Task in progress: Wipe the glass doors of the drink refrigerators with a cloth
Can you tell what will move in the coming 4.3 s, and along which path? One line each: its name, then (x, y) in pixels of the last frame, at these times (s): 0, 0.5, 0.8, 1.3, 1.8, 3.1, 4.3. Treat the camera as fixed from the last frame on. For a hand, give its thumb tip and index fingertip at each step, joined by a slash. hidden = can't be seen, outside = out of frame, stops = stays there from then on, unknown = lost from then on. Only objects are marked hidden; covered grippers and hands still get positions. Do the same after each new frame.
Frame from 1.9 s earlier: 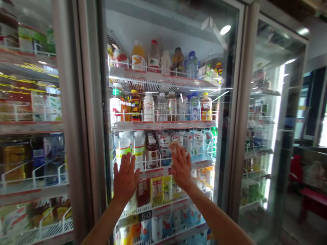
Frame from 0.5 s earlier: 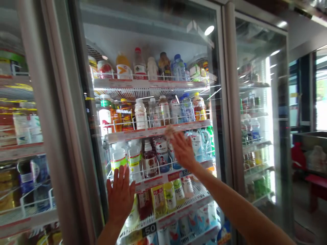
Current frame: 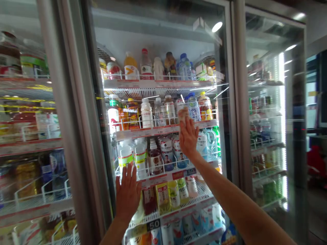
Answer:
small beige cleaning cloth: (184, 115) (126, 125) (138, 172) (190, 137) (212, 149) (179, 149) (167, 122)
left hand: (139, 179)/(136, 168) (122, 206)/(115, 192) (122, 211)/(115, 196) (146, 194)/(142, 182) (148, 192)/(142, 181) (158, 186)/(155, 174) (147, 162)/(140, 150)
right hand: (177, 134)/(178, 121) (138, 152)/(127, 141) (150, 184)/(140, 179) (187, 161)/(184, 149) (204, 165)/(207, 154) (188, 158)/(184, 149) (178, 135)/(172, 124)

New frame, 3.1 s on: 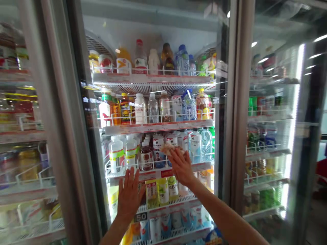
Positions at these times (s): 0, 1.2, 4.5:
small beige cleaning cloth: (168, 150) (157, 121) (179, 197)
left hand: (143, 185)/(139, 173) (133, 160)/(124, 148) (136, 228)/(128, 216)
right hand: (177, 160)/(172, 150) (167, 135)/(161, 124) (182, 211)/(180, 200)

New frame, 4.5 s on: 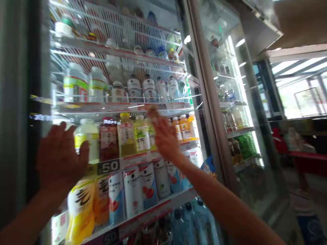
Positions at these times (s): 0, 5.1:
small beige cleaning cloth: (153, 114) (99, 136)
left hand: (87, 145)/(75, 126) (114, 145)/(99, 123)
right hand: (159, 135)/(155, 122) (164, 186)/(156, 172)

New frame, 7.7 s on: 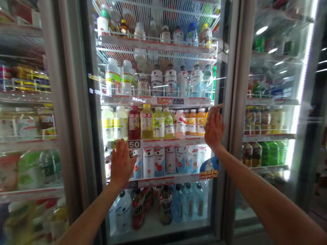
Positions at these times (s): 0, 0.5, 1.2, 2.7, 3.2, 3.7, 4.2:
small beige cleaning cloth: (215, 111) (190, 132) (168, 146) (145, 128) (160, 136) (161, 136) (137, 124)
left hand: (136, 156)/(127, 142) (142, 166)/(135, 152) (168, 141)/(159, 128) (146, 140)/(148, 128) (151, 145)/(158, 136) (152, 144)/(158, 134) (139, 139)/(139, 125)
right hand: (203, 133)/(205, 122) (187, 150)/(185, 139) (174, 145)/(169, 136) (179, 141)/(175, 132) (180, 141)/(176, 131) (180, 141)/(178, 131) (181, 140)/(181, 129)

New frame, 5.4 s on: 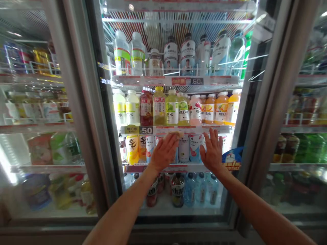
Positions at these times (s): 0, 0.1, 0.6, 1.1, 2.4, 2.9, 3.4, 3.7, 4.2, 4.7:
small beige cleaning cloth: (175, 137) (177, 138) (177, 141) (184, 144) (164, 134) (165, 130) (179, 144) (210, 142) (183, 155) (174, 161)
left hand: (168, 150)/(173, 140) (170, 152)/(177, 143) (172, 154)/(180, 147) (174, 154)/(183, 147) (166, 146)/(165, 133) (149, 158)/(144, 145) (151, 157)/(146, 145) (152, 156)/(146, 145) (152, 157)/(145, 145) (151, 160)/(145, 146)
right hand: (203, 146)/(207, 133) (203, 145)/(206, 133) (201, 146)/(208, 133) (201, 147)/(207, 134) (195, 149)/(198, 136) (168, 147)/(163, 137) (184, 158)/(179, 147) (199, 155)/(205, 145) (182, 166)/(180, 156) (180, 173)/(174, 163)

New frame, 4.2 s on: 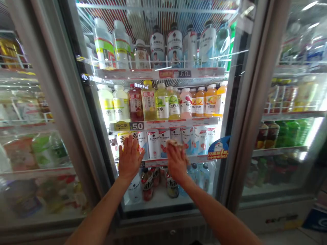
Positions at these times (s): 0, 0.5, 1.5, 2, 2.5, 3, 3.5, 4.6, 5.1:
small beige cleaning cloth: (175, 147) (167, 153) (178, 143) (209, 123) (230, 115) (240, 115) (201, 129) (125, 159) (115, 137)
right hand: (174, 158)/(171, 148) (173, 164)/(166, 156) (183, 155)/(179, 146) (200, 138)/(203, 127) (208, 132)/(215, 120) (222, 132)/(231, 120) (195, 148)/(194, 139) (133, 173)/(121, 167) (127, 157)/(114, 151)

